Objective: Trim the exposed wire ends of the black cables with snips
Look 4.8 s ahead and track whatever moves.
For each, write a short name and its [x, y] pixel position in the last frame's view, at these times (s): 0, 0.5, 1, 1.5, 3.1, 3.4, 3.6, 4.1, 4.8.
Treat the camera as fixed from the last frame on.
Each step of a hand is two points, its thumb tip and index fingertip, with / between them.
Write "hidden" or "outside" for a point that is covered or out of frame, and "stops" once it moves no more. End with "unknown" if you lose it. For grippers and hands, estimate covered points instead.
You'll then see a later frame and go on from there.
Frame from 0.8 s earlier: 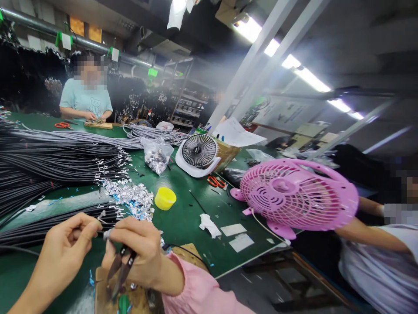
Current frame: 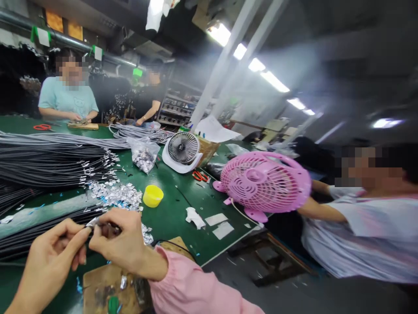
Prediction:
black thread snips: [112, 229] [128, 204] [113, 230] [112, 229] [114, 233] [114, 230] [116, 231] [111, 233] [118, 229]
black cable with exposed wires: [84, 230] [76, 230] [82, 235] [77, 229] [69, 239] [70, 234] [74, 233] [80, 236] [79, 242]
right hand: [90, 234]/[92, 236] [107, 203]/[107, 216] [92, 227]/[93, 237] [91, 227]/[90, 231] [85, 233]/[80, 241] [92, 230]/[88, 234] [92, 231]/[85, 232] [87, 231]/[98, 243] [90, 228]/[103, 246]

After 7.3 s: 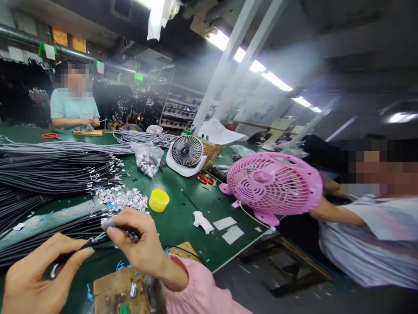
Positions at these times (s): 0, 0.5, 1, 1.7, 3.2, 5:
black thread snips: [131, 235] [131, 254] [124, 251] [125, 232] [114, 272] [123, 233]
right hand: [106, 228]/[101, 240] [103, 238]/[99, 237] [97, 238]/[97, 236] [93, 237]/[108, 245] [95, 254]/[101, 261] [101, 237]/[96, 226]

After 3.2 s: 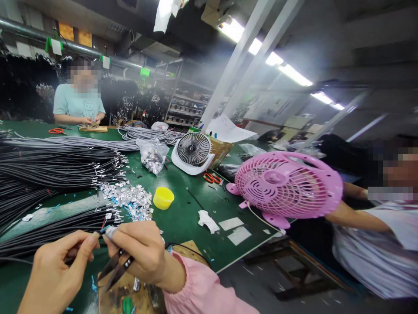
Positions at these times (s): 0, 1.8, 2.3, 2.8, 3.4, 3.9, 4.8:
black thread snips: [118, 265] [127, 228] [130, 237] [129, 233] [129, 234] [126, 233] [132, 224]
black cable with exposed wires: [93, 238] hidden [82, 239] [84, 239] [84, 235] [95, 234] [96, 245]
right hand: [100, 247]/[105, 254] [106, 231]/[101, 221] [101, 233]/[93, 240] [102, 230]/[95, 237] [103, 229]/[100, 234] [96, 233]/[102, 245] [99, 238]/[110, 254]

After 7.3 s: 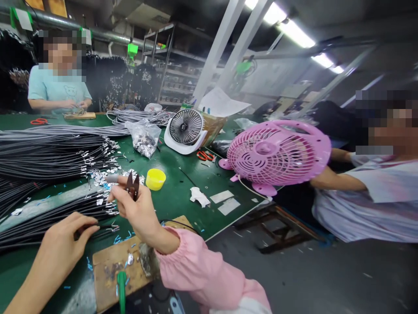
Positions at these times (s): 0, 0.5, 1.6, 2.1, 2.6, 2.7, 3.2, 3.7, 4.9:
black thread snips: [133, 186] [130, 192] [108, 215] [111, 217] [106, 241] [105, 247] [110, 219] [126, 202] [114, 202]
black cable with exposed wires: hidden [92, 222] [72, 219] [72, 219] [76, 237] [75, 239] [86, 232] [91, 220] [80, 229]
left hand: [100, 220]/[98, 226] [95, 223]/[107, 212] [78, 217]/[78, 219] [78, 217]/[78, 224] [90, 224]/[60, 264] [91, 224]/[58, 262] [103, 227]/[88, 245] [93, 217]/[96, 226] [76, 228]/[88, 229]
right hand: [107, 182]/[98, 180] [106, 187]/[101, 189] [84, 216]/[79, 203] [84, 215]/[78, 209] [91, 226]/[79, 228] [84, 236]/[76, 229] [89, 226]/[96, 226] [97, 205]/[99, 210] [75, 213]/[98, 224]

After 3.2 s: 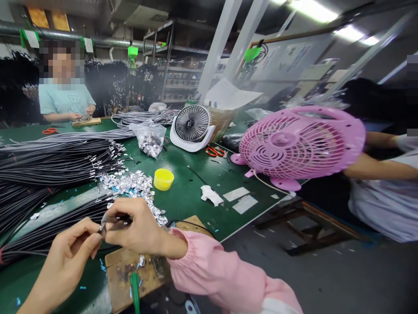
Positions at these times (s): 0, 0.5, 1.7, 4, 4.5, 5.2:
black thread snips: [120, 222] [134, 205] [122, 205] [123, 224] [124, 225] [127, 218]
black cable with exposed wires: [97, 235] [102, 223] [92, 232] [82, 235] [82, 236] [81, 229]
left hand: [112, 230]/[100, 248] [103, 221]/[107, 229] [88, 231]/[99, 232] unknown
right hand: [100, 229]/[106, 228] [106, 208]/[109, 213] [85, 216]/[109, 227] [96, 229]/[96, 237] [98, 228]/[97, 236] [101, 218]/[101, 221]

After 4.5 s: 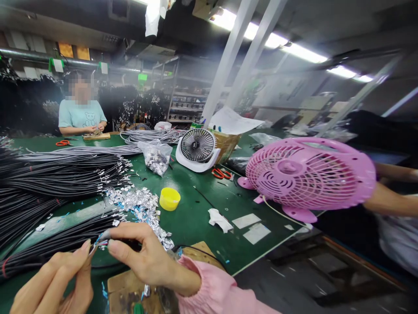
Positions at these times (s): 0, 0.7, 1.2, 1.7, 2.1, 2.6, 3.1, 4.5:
black thread snips: [131, 244] [135, 237] [133, 228] [134, 260] [145, 215] [135, 229] [117, 274] [134, 241]
black cable with exposed wires: [89, 251] [90, 244] [103, 249] [109, 245] [94, 238] [100, 242] [103, 246] [98, 250]
right hand: [106, 245]/[104, 254] [109, 234]/[108, 238] [97, 244]/[118, 261] [110, 240]/[116, 253] [125, 203]/[133, 224] [111, 222]/[114, 234] [108, 250]/[117, 256] [106, 242]/[112, 252]

